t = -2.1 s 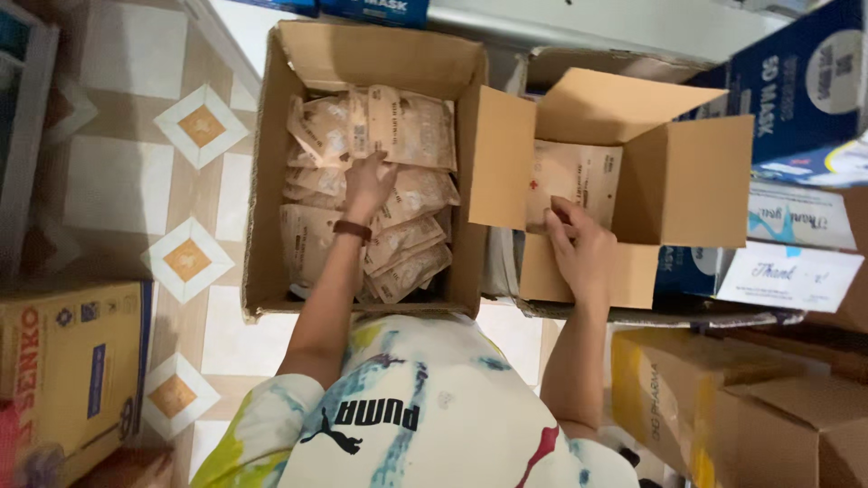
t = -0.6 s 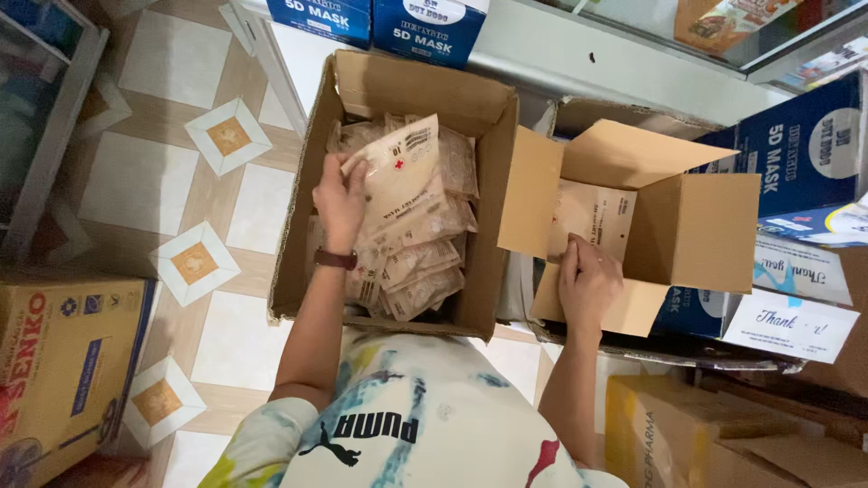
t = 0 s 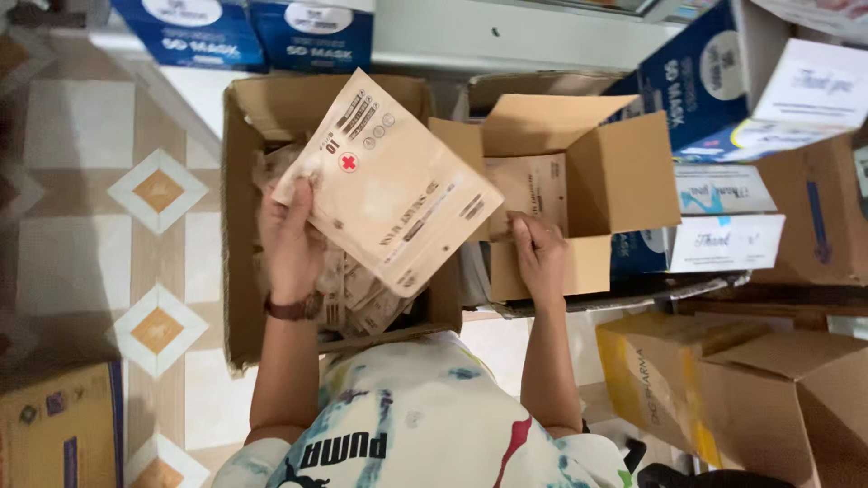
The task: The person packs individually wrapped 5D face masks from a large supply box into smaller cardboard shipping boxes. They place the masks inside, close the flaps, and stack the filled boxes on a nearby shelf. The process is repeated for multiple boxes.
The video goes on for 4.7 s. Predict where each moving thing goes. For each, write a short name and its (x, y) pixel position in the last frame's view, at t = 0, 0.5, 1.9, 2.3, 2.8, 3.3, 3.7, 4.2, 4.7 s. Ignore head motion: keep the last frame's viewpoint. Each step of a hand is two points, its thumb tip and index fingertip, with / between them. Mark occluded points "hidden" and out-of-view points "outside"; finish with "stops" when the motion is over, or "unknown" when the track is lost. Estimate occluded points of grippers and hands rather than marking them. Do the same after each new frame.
beige 5D mask packet: (388, 183) (483, 176) (558, 167) (524, 183) (510, 192) (515, 195) (530, 198) stops
beige 5D mask packet: (300, 290) (300, 290) (300, 290) (300, 290) (300, 290) (300, 290) (300, 290) (320, 295) (323, 274)
left hand: (298, 186)/(300, 178) (405, 178)/(406, 172) (436, 201)/(435, 175) (442, 214)/(435, 177) (435, 212)/(427, 177) (435, 210)/(429, 172) (332, 211)/(319, 199) (322, 258)/(324, 253) (338, 256)/(332, 251)
right hand: (520, 222)/(512, 217) (526, 223)/(518, 214) (602, 214)/(600, 185) (559, 213)/(559, 201) (524, 207)/(512, 193) (520, 223)/(497, 214) (502, 236)/(502, 210) (507, 224)/(504, 218) (512, 228)/(510, 220)

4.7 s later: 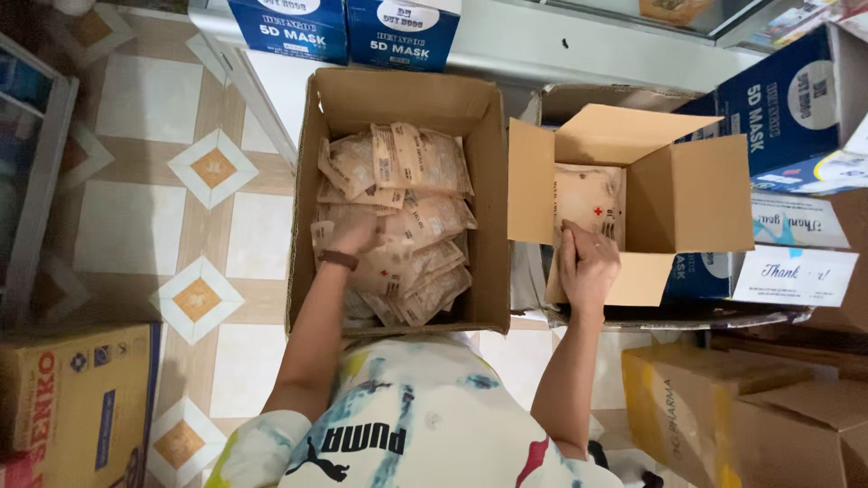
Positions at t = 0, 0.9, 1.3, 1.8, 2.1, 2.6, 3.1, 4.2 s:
beige 5D mask packet: (372, 258) (498, 223) (575, 172) (646, 158) (703, 168) (633, 181) (595, 189) (600, 203)
left hand: (380, 242)/(375, 236) (423, 182)/(427, 180) (479, 179)/(482, 158) (530, 206)/(533, 184) (486, 186)/(490, 177) (497, 202)/(502, 180) (497, 206)/(499, 174) (422, 186)/(414, 172)
right hand: (567, 230)/(566, 223) (573, 243)/(565, 232) (615, 267)/(578, 231) (644, 204)/(651, 187) (730, 181)/(725, 170) (663, 175)/(653, 170) (607, 180)/(598, 168) (546, 222)/(552, 205)

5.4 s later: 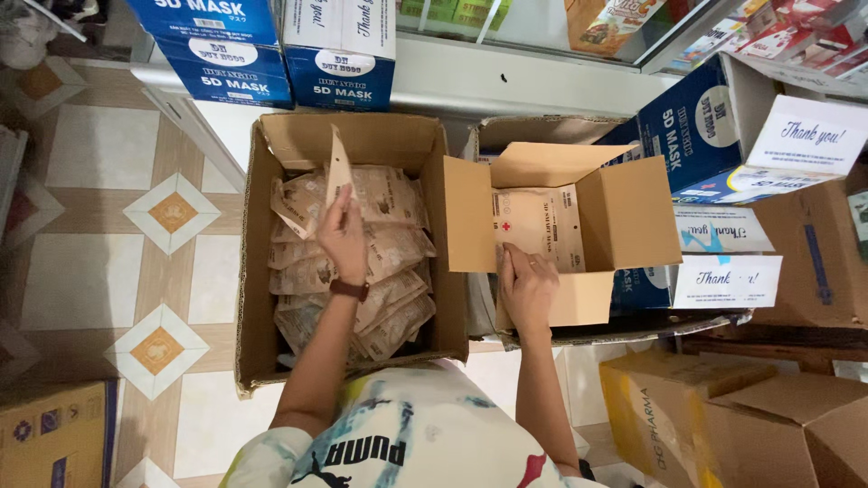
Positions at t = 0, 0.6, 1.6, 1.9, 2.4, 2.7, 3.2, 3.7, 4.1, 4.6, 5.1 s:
beige 5D mask packet: (336, 176) (412, 180) (565, 221) (567, 211) (570, 177) (556, 184) (528, 222) (526, 218) (518, 220) (539, 223) (539, 223)
left hand: (354, 202)/(346, 187) (419, 274)/(417, 262) (510, 244)/(506, 204) (507, 245)/(509, 221) (461, 240)/(451, 207) (462, 245)/(456, 212) (463, 247)/(460, 221) (459, 243)/(456, 220) (452, 241)/(448, 218) (354, 211)/(348, 199) (371, 200)/(363, 181)
right hand: (507, 252)/(507, 244) (457, 287)/(503, 245) (594, 262)/(597, 240) (578, 246)/(605, 213) (622, 178)/(613, 156) (589, 165)/(572, 147) (541, 191)/(525, 173) (546, 221)/(533, 221) (519, 234)/(504, 199) (510, 245)/(516, 207) (502, 254)/(501, 240)

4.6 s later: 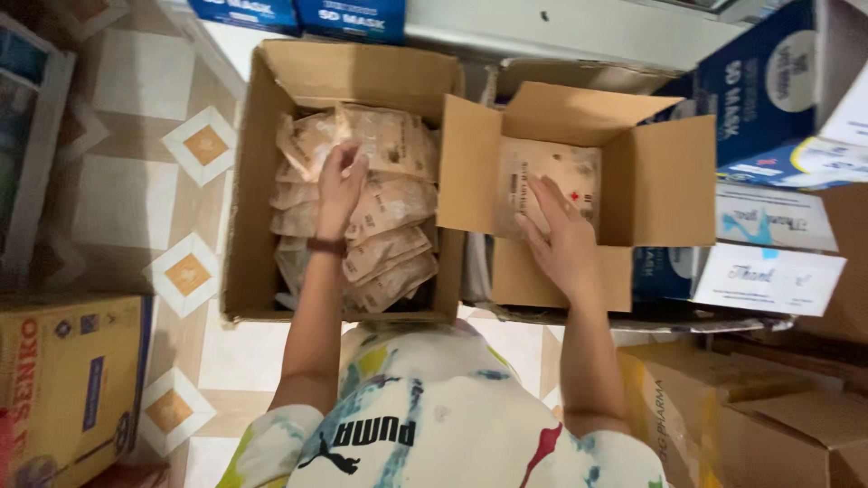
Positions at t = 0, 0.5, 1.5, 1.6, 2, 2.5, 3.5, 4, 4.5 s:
beige 5D mask packet: (387, 140) (387, 140) (387, 143) (386, 140) (381, 141) (362, 129) (486, 216) (511, 212) (524, 218)
left hand: (363, 158)/(359, 144) (387, 148)/(381, 126) (374, 148)/(379, 137) (374, 163)/(377, 143) (348, 135)/(342, 120) (318, 134)/(321, 139) (407, 184)/(416, 188) (443, 226)/(444, 189) (446, 236)/(445, 195)
right hand: (520, 218)/(534, 175) (510, 227)/(511, 211) (507, 228)/(509, 212) (507, 228)/(508, 212) (507, 227)/(508, 210) (512, 226)/(513, 212) (497, 258)/(489, 257) (510, 255)/(500, 247) (526, 256)/(523, 241)

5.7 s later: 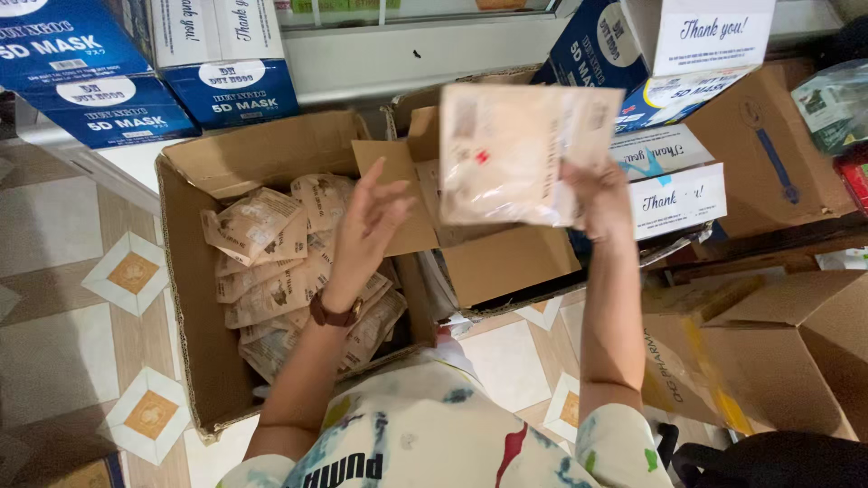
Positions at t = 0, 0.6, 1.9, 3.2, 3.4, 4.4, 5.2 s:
beige 5D mask packet: (526, 156) (480, 181) (471, 197) stops
beige 5D mask packet: (251, 225) (251, 225) (251, 225) (261, 214) (269, 201) (429, 215) (446, 251)
left hand: (399, 207)/(383, 167) (393, 231)/(384, 201) (297, 234)/(286, 217) (288, 239)/(266, 225) (249, 234)/(245, 221) (353, 256)/(353, 226) (397, 282)/(406, 261)
right hand: (562, 168)/(563, 149) (514, 174)/(517, 151) (441, 235)/(445, 221) (444, 240)/(440, 229) (446, 235)/(442, 228) (465, 245)/(454, 238) (522, 228)/(501, 219)

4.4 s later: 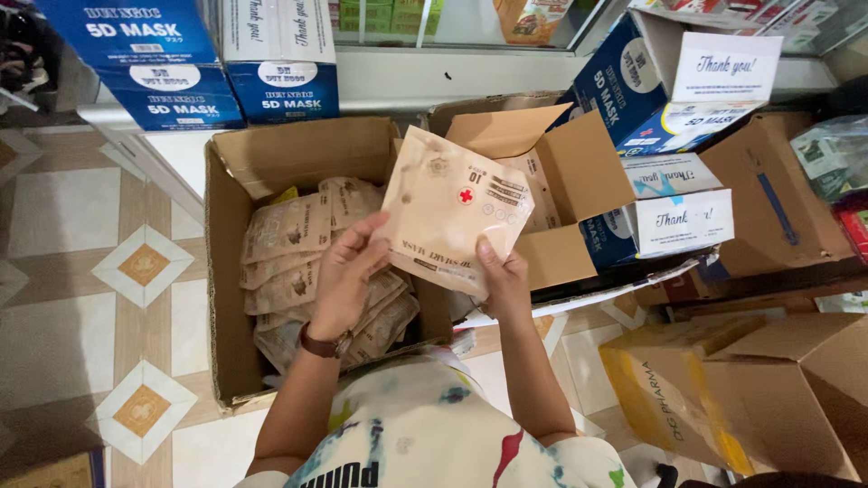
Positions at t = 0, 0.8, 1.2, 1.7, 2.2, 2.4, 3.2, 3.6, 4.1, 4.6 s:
beige 5D mask packet: (453, 213) (467, 247) (462, 238) (548, 198) (575, 153) (538, 154) (503, 201) (498, 195) stops
left hand: (381, 242)/(383, 216) (419, 270)/(428, 253) (412, 259)/(421, 242) (410, 238)/(419, 217) (403, 241)/(412, 227) stops
right hand: (483, 245)/(472, 239) (538, 233)/(518, 224) (530, 244)/(516, 223) (581, 223)/(587, 198) (604, 178)/(610, 158) (586, 157)/(572, 138) (543, 220)/(592, 197) (530, 223)/(539, 198) (538, 219)/(540, 190) (477, 225)/(475, 214)

